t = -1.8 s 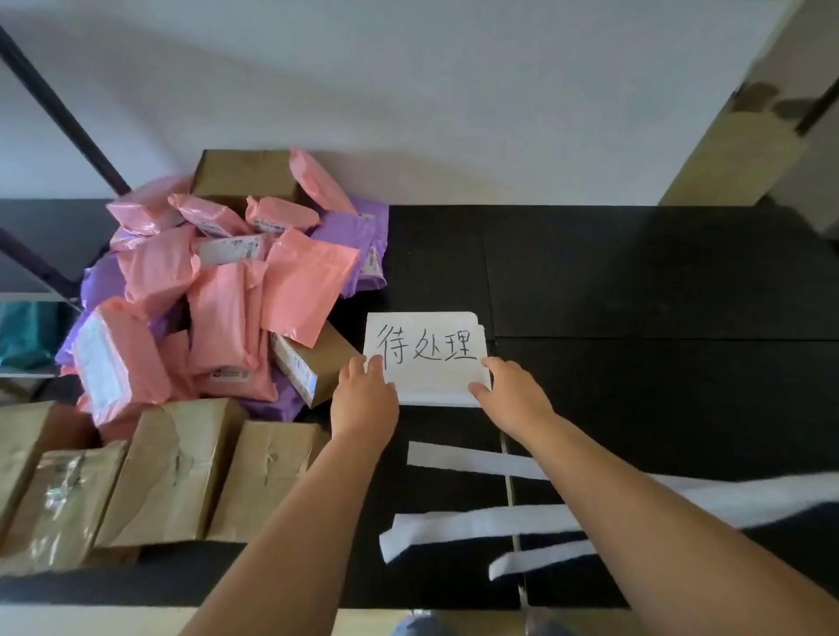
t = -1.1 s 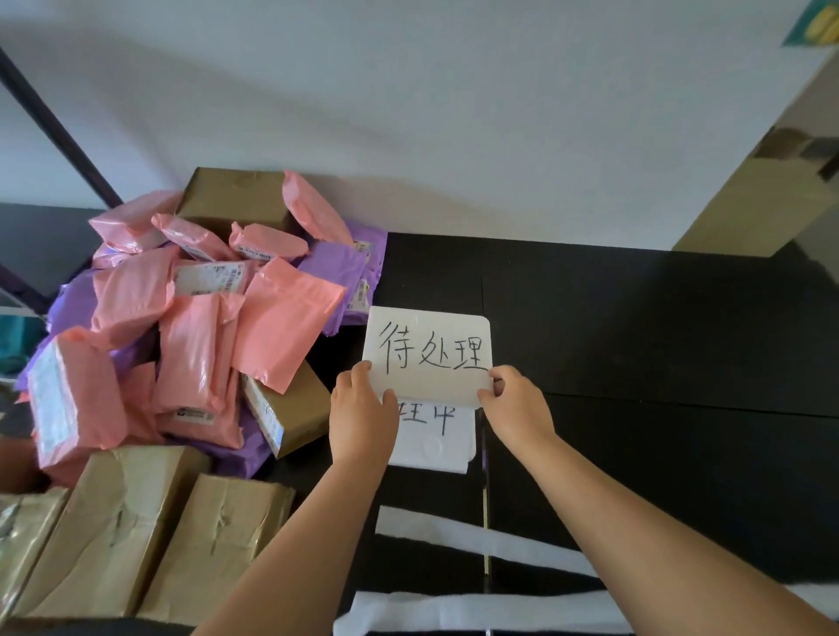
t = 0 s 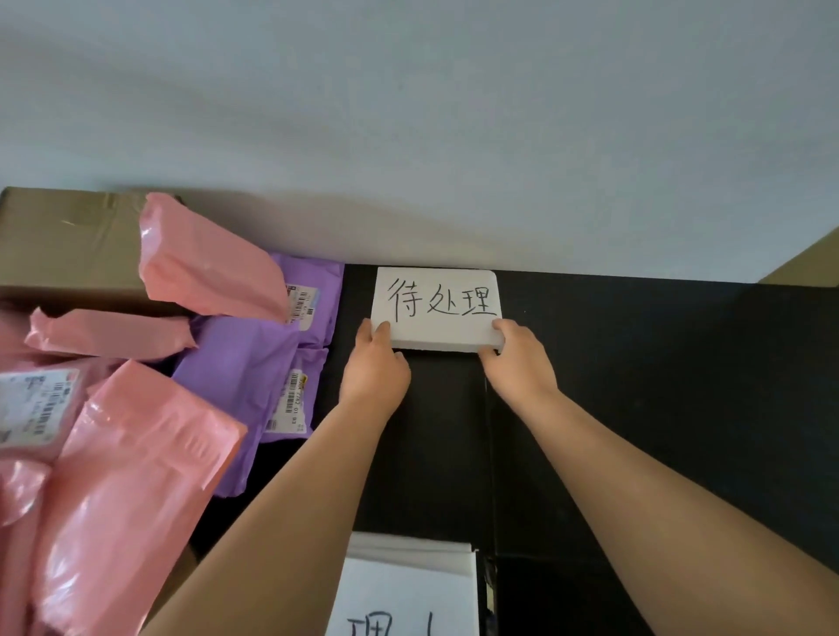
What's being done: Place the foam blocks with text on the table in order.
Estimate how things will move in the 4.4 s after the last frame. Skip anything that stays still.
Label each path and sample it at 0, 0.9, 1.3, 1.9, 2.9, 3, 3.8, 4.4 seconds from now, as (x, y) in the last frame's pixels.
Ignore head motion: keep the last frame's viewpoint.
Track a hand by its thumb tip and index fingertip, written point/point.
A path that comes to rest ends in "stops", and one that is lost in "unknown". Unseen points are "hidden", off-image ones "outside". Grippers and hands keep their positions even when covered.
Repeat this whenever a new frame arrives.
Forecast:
white foam block marked 处理中: (404, 601) (404, 601) (404, 601) (388, 600) (699, 472) (696, 448) (596, 310) (593, 310)
left hand: (391, 352)/(381, 318) (393, 455)/(379, 391) outside/(317, 557) outside (708, 606)/(671, 544) (703, 567)/(660, 509) (560, 347)/(551, 324) (561, 362)/(548, 325)
right hand: (485, 344)/(497, 316) (499, 450)/(518, 405) outside/(517, 603) outside outside outside/(830, 488) (672, 355)/(663, 336) (672, 365)/(678, 324)

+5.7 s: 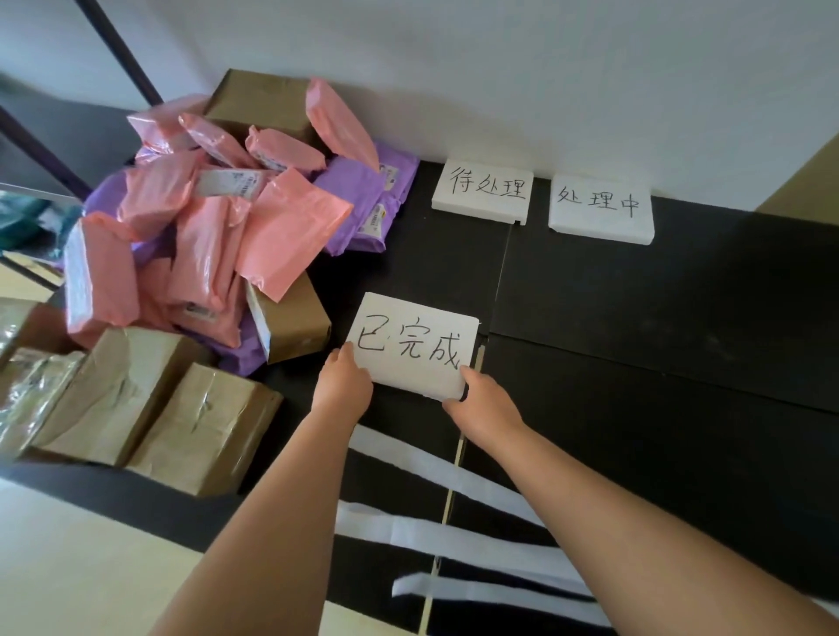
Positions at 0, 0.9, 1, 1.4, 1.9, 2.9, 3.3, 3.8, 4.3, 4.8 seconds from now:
white foam block marked 已完成: (412, 345) (638, 303) (680, 300) (786, 264) (752, 227) (730, 229) stops
white foam block marked 异常: hidden (399, 350) (399, 350) (399, 350) (399, 350) (399, 350) (399, 350) (414, 349) (417, 349) (525, 314)
left hand: (356, 367)/(342, 337) (588, 319)/(570, 291) (632, 317)/(613, 290) (748, 277)/(724, 255) (716, 241)/(700, 231) (676, 258)/(662, 234) (514, 317)/(501, 290) (372, 358)/(356, 325) (372, 363)/(352, 338) (482, 341)/(455, 311)
right hand: (447, 397)/(454, 370) (707, 355)/(727, 330) (760, 349)/(776, 323) outside (819, 253)/(813, 244) (782, 250)/(797, 226) (627, 301)/(636, 273) (465, 380)/(477, 347) (449, 392)/(458, 368) (580, 356)/(580, 337)

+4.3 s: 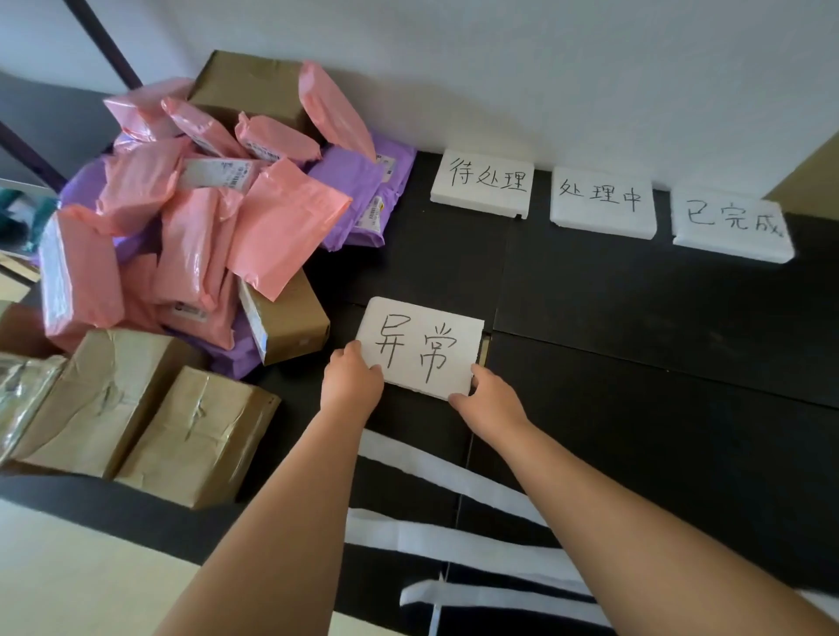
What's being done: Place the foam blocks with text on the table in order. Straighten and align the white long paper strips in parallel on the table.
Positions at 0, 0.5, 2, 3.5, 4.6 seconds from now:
white foam block marked 异常: (418, 348) (527, 311) outside outside outside
long white paper strip: (524, 507) (524, 507) (524, 507) (524, 507) (595, 514)
left hand: (373, 364)/(351, 337) (489, 341)/(461, 310) outside (798, 401)/(791, 358) (603, 608)/(597, 613)
right hand: (454, 393)/(462, 368) (589, 355)/(588, 336) outside outside (672, 628)/(665, 547)

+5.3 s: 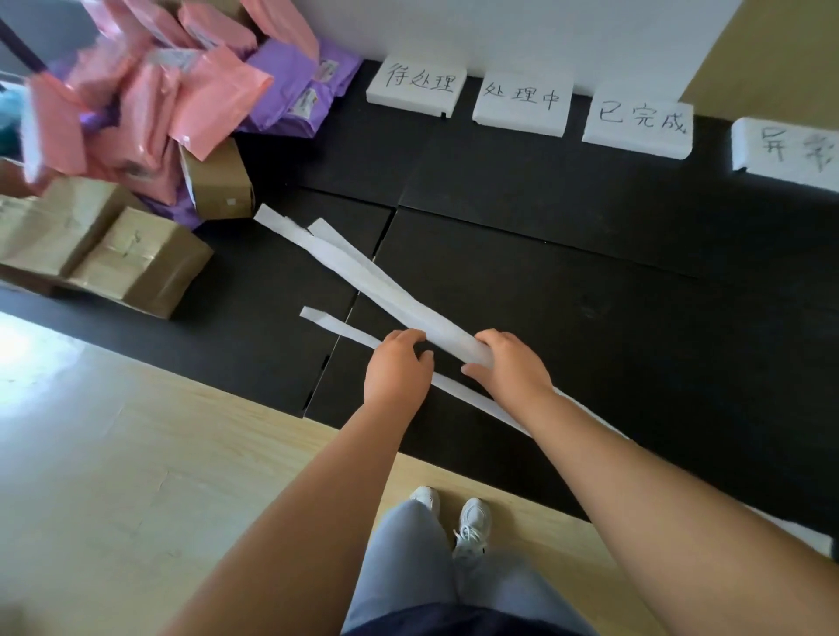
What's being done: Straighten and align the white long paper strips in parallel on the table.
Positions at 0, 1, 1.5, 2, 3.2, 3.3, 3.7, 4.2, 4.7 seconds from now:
long white paper strip: (469, 349) (432, 315) (512, 264) (526, 261) (638, 293) (676, 294) (754, 313) (719, 315) (711, 319)
long white paper strip: hidden (405, 300) (385, 317) (392, 328) (375, 289) stops
left hand: (424, 347)/(418, 325) (408, 301)/(405, 301) (378, 320)/(375, 315) (386, 308)/(386, 313) (647, 191)/(653, 168) (693, 189)/(695, 160) (800, 207)/(796, 191) (746, 247)/(732, 235) (706, 237)/(709, 219)
right hand: (465, 362)/(476, 334) (424, 329)/(436, 314) (496, 272)/(506, 255) (500, 261)/(520, 240) (650, 286)/(648, 276) (690, 287)/(688, 276) (770, 297)/(771, 287) (735, 315)/(733, 308) (735, 316)/(741, 305)

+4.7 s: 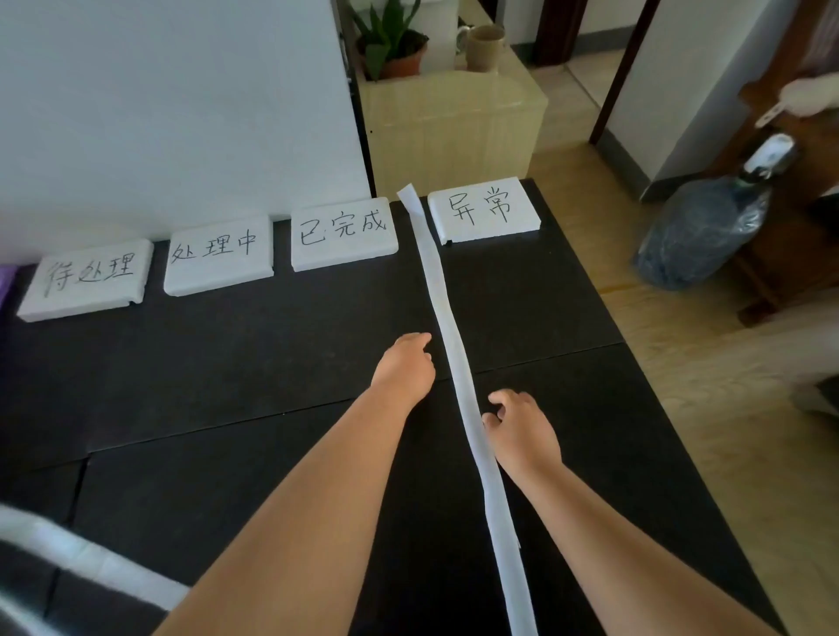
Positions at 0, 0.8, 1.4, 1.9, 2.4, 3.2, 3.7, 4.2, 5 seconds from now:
long white paper strip: (473, 420) (452, 350) (448, 334) (455, 358) (474, 422) (474, 422) (473, 436) (473, 421) (472, 371)
long white paper strip: (24, 616) (24, 616) (24, 616) (24, 616) (24, 616) (24, 616) (24, 616) (24, 616) outside
long white paper strip: (157, 590) (157, 590) (157, 590) (157, 590) (157, 590) (157, 590) outside outside outside
long white paper strip: (325, 603) (325, 603) (325, 603) (325, 603) (325, 603) (325, 603) (325, 603) (325, 603) (336, 569)
left hand: (423, 349)/(423, 323) (418, 278)/(420, 253) (433, 267)/(428, 237) (408, 294)/(420, 263) (412, 377)/(420, 344) (458, 609)/(465, 575) outside outside outside
right hand: (489, 411)/(493, 389) (454, 330)/(450, 318) (450, 328)/(448, 322) (453, 327)/(446, 312) (483, 408)/(481, 376) (513, 601)/(531, 551) outside/(518, 589) (527, 613)/(514, 553) outside

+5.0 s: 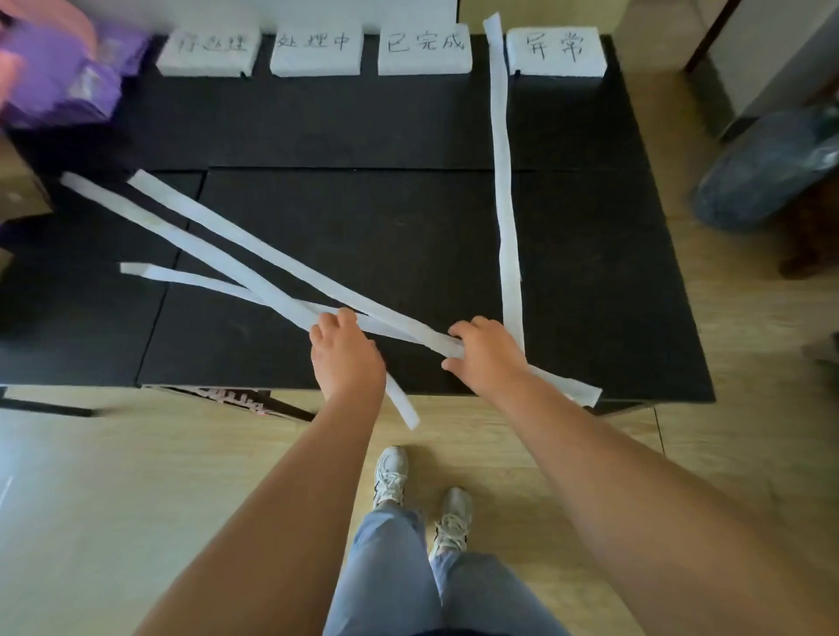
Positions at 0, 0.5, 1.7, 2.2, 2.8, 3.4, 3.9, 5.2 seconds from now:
long white paper strip: (256, 283) (267, 276) (159, 208) (20, 50) (71, 128) (44, 193) (2, 181) (2, 181)
long white paper strip: (361, 303) (332, 291) (179, 220) (50, 96) (114, 166) (88, 202) (69, 209) (25, 192)
long white paper strip: (367, 324) (309, 282) (206, 243) (96, 126) (144, 170) (124, 216) (106, 224) (166, 214)
left hand: (365, 339)/(348, 315) (361, 361)/(336, 326) (161, 148)/(156, 131) outside (98, 132)/(103, 132) (73, 219)/(64, 198) (90, 212)/(103, 206) (143, 145)/(160, 148)
right hand: (446, 356)/(451, 326) (420, 350)/(420, 344) (226, 314)/(226, 294) (100, 203)/(106, 187) (125, 235)/(131, 223) (111, 247)/(113, 267) (92, 252)/(104, 248) (177, 230)/(185, 227)

